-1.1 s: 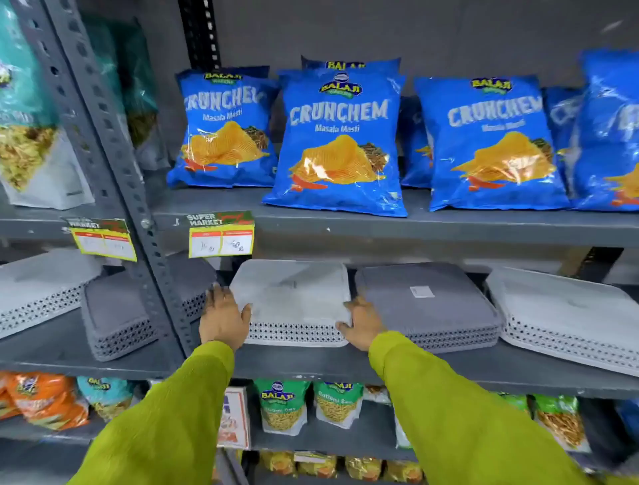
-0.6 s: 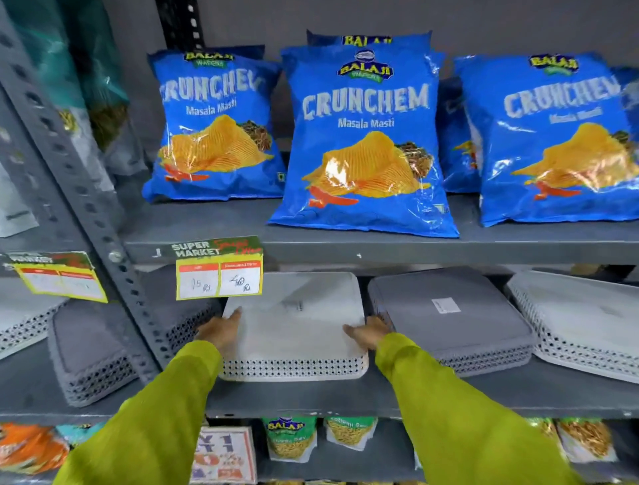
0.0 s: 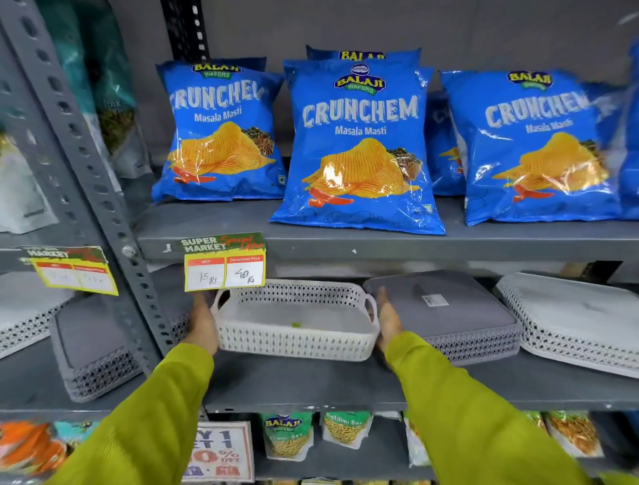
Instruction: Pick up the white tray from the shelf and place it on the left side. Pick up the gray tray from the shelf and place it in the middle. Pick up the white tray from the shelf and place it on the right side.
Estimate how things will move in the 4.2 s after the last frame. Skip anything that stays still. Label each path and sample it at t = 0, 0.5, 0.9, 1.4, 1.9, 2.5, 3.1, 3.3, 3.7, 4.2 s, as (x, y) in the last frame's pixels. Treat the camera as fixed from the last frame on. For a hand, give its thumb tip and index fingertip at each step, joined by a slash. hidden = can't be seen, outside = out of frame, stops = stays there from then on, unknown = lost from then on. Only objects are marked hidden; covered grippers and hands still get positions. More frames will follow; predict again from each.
white perforated plastic tray: (296, 320) (278, 336) (278, 336) (278, 336) (278, 336) (278, 336) (278, 336) (278, 336) (278, 336) (268, 334)
gray perforated plastic tray: (442, 315) (442, 315) (444, 321) (439, 302) (450, 323) (451, 329) stops
white perforated plastic tray: (577, 320) (577, 320) (577, 320) (577, 320) (577, 320) (568, 328) (597, 301) (621, 289) (612, 324) (622, 329)
left hand: (198, 284)/(230, 296) (276, 295)/(265, 290) (410, 311)/(391, 311) (403, 261)/(378, 282) (385, 308)/(390, 315) (540, 304)/(532, 305) (565, 273)/(537, 280) (538, 268)/(526, 279) (553, 321)/(544, 315) (389, 337)/(362, 344)
right hand: (373, 290)/(355, 300) (407, 309)/(399, 309) (497, 328)/(505, 322) (495, 317)/(489, 301) (504, 315)/(507, 303) (626, 324)/outside outside outside outside (527, 353)/(529, 340)

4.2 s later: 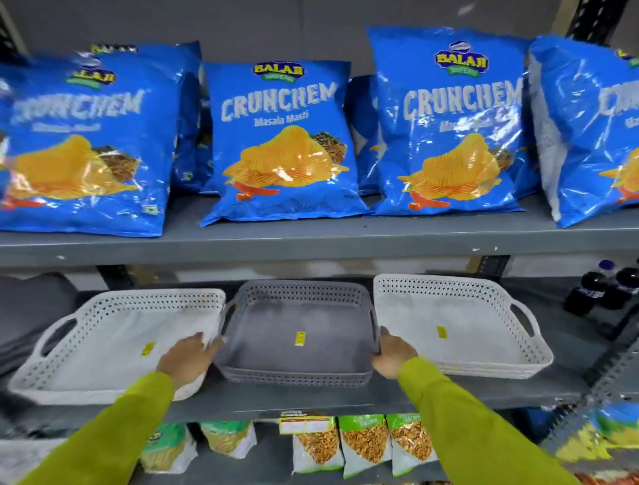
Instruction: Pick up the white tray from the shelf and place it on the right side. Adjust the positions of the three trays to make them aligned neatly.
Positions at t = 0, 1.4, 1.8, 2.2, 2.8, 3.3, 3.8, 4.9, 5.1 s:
white perforated plastic tray: (125, 343) (135, 331) (125, 342) (118, 350) (116, 353) (115, 354) (114, 355) stops
gray perforated plastic tray: (300, 333) (291, 322) (289, 336) (288, 344) stops
white perforated plastic tray: (455, 326) (436, 316) (443, 330) (445, 337) (448, 342) stops
left hand: (224, 343)/(202, 351) (221, 344)/(209, 348) (215, 361)/(200, 363) (211, 370)/(198, 370) stops
right hand: (364, 355)/(378, 341) (365, 341)/(378, 327) (368, 358)/(381, 344) (369, 366)/(381, 353) (367, 376)/(387, 353) (368, 379)/(388, 354) stops

